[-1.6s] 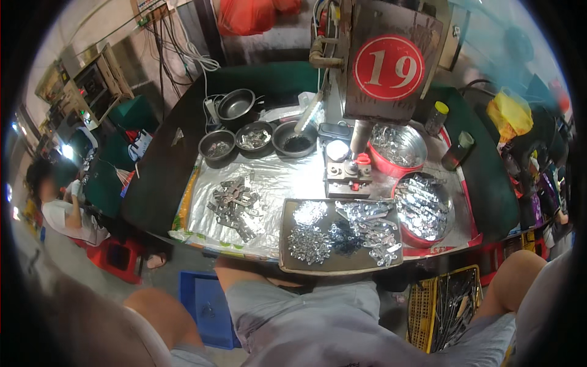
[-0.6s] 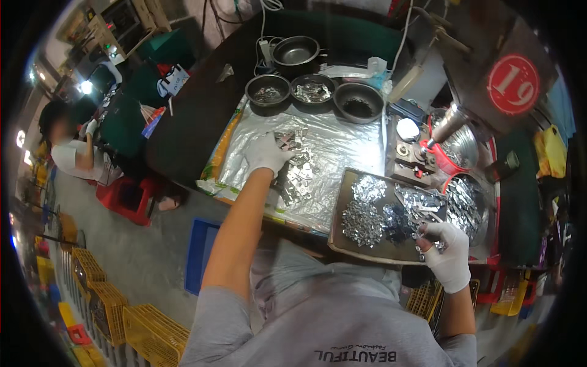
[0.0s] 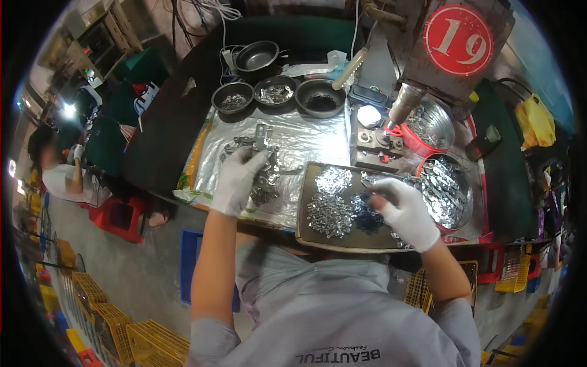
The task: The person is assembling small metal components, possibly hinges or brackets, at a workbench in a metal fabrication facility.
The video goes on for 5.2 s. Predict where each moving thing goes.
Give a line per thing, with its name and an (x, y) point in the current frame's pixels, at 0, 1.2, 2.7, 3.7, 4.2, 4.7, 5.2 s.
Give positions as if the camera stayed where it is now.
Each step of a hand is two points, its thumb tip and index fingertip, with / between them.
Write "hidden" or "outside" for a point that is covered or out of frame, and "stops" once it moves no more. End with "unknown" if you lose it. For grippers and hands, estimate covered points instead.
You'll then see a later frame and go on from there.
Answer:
metal hinge assembly: (260, 144) (280, 189) (297, 196) (308, 204) (306, 206) stops
left hand: (265, 153)/(265, 151) (297, 187)/(305, 182) (314, 198)/(324, 196) (328, 209)/(341, 206) (327, 212)/(338, 208) (321, 210)/(334, 203) (322, 208)/(334, 206)
right hand: (373, 201)/(373, 188) (348, 198)/(345, 200) (363, 210)/(361, 193) (366, 217)/(368, 208) (356, 216)/(358, 208) (351, 210)/(356, 201) (350, 208)/(354, 199)

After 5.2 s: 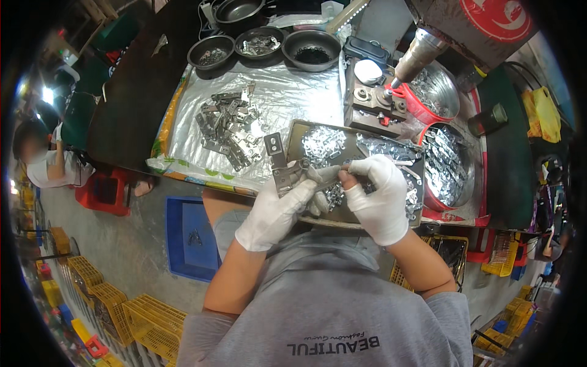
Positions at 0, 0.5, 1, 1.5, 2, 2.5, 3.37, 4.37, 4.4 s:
metal hinge assembly: (288, 174) (290, 172) (272, 165) (263, 164) (265, 164) (281, 148) (339, 114) (359, 87) (359, 87)
left hand: (311, 178)/(325, 175) (311, 178)/(321, 175) (292, 165)/(300, 163) (278, 163)/(287, 159) (277, 165)/(285, 159) (298, 151)/(306, 146) (358, 121)/(368, 125) (359, 77)/(363, 82) (360, 77)/(363, 83)
right hand: (344, 178)/(350, 168) (346, 177)/(353, 168) (354, 150)/(351, 145) (342, 153)/(340, 153) (341, 151)/(339, 148) (366, 142)/(368, 137) (388, 135)/(384, 143) (386, 95)/(385, 105) (387, 95)/(385, 105)

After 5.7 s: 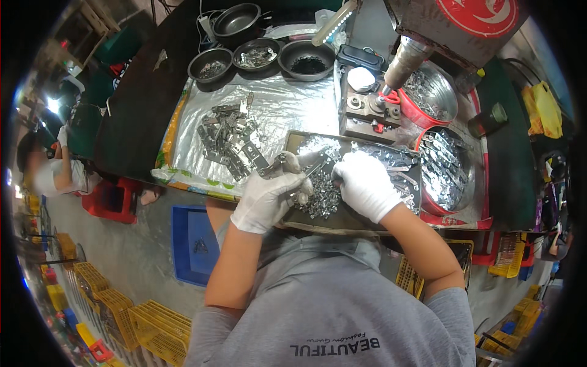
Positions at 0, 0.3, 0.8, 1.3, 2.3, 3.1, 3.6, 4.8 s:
metal hinge assembly: (277, 167) (276, 170) (285, 174) (271, 177) (287, 187) (308, 195) (299, 184) (314, 175)
left hand: (299, 174)/(293, 167) (301, 176)/(294, 171) (311, 184)/(299, 180) (301, 183)/(283, 184) (316, 195)/(303, 190) (337, 207)/(322, 201) (329, 198)/(312, 192) (345, 186)/(327, 181)
right hand: (342, 178)/(342, 179) (347, 167)/(350, 163) (346, 173)/(342, 161) (371, 201)/(368, 195) (367, 202)/(368, 194) (366, 185)/(371, 173) (457, 164)/(458, 162) (444, 149)/(437, 145)

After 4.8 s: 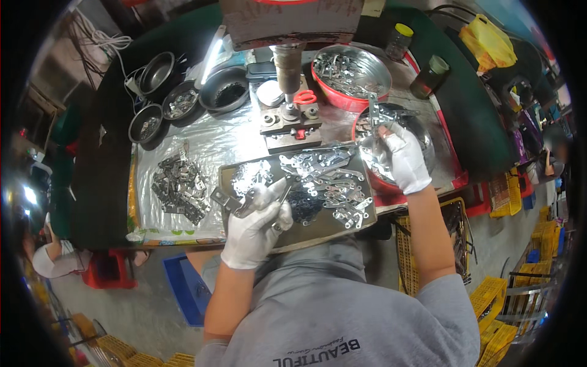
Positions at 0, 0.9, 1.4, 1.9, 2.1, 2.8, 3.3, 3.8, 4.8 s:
metal hinge assembly: (243, 206) (252, 196) (263, 144) (268, 128) (267, 127) (266, 128) (164, 258) hidden hidden
flat metal link arm: (375, 115) (296, 175) (290, 133) (289, 116) (288, 115) (290, 118) (189, 282) hidden hidden
left hand: (276, 206)/(258, 206) (275, 193)/(270, 179) (276, 152)/(270, 132) (264, 119)/(274, 113) (264, 117)/(270, 113) (267, 117)/(272, 112) (180, 263)/(178, 248) (174, 232)/(173, 233) (172, 184)/(166, 186)
right hand: (380, 128)/(372, 126) (299, 181)/(300, 191) (291, 131)/(288, 140) (292, 117)/(285, 120) (293, 122)/(285, 121) (295, 120)/(286, 121) (309, 176)/(314, 177) (297, 187)/(301, 183) (304, 196)/(309, 191)

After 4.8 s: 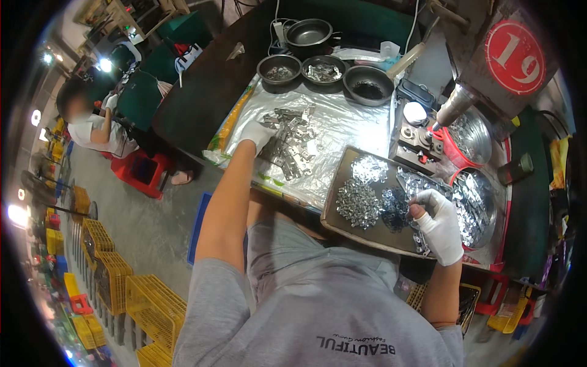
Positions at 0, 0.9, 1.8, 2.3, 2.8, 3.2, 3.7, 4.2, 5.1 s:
metal hinge assembly: (271, 125) (255, 147) (348, 183) (345, 187) (338, 187) (342, 192) (347, 196) (343, 194) (350, 203)
left hand: (273, 132)/(265, 132) (259, 138)/(252, 140) (363, 197)/(370, 194) (362, 201)/(367, 192) (355, 200)/(360, 190) (361, 207)/(367, 198) (367, 210)/(373, 204) (360, 210)/(368, 195) (363, 218)/(370, 210)
right hand: (410, 206)/(413, 205) (409, 206)/(411, 205) (385, 193)/(383, 193) (390, 192)/(390, 184) (387, 197)/(385, 198) (379, 193)/(379, 195) (394, 196)/(383, 200) (396, 233)/(394, 231) (385, 210)/(389, 201)

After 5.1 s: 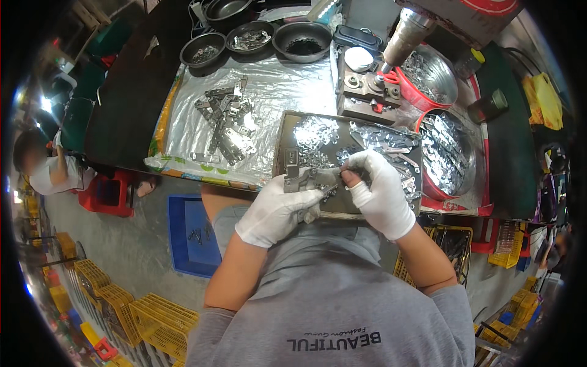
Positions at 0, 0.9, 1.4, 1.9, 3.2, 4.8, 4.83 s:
metal hinge assembly: (299, 178) (285, 168) (279, 168) (288, 162) (354, 79) (292, 135) (290, 138)
left hand: (317, 192)/(326, 181) (304, 182)/(314, 167) (298, 178)/(306, 166) (310, 174)/(317, 163) (352, 66)/(361, 68) (319, 140)/(325, 130) (316, 143)/(322, 131)
right hand: (344, 177)/(347, 165) (345, 139)/(343, 132) (339, 135)/(339, 131) (336, 148)/(339, 144) (377, 80)/(373, 85) (352, 164)/(350, 158) (349, 165)/(348, 160)

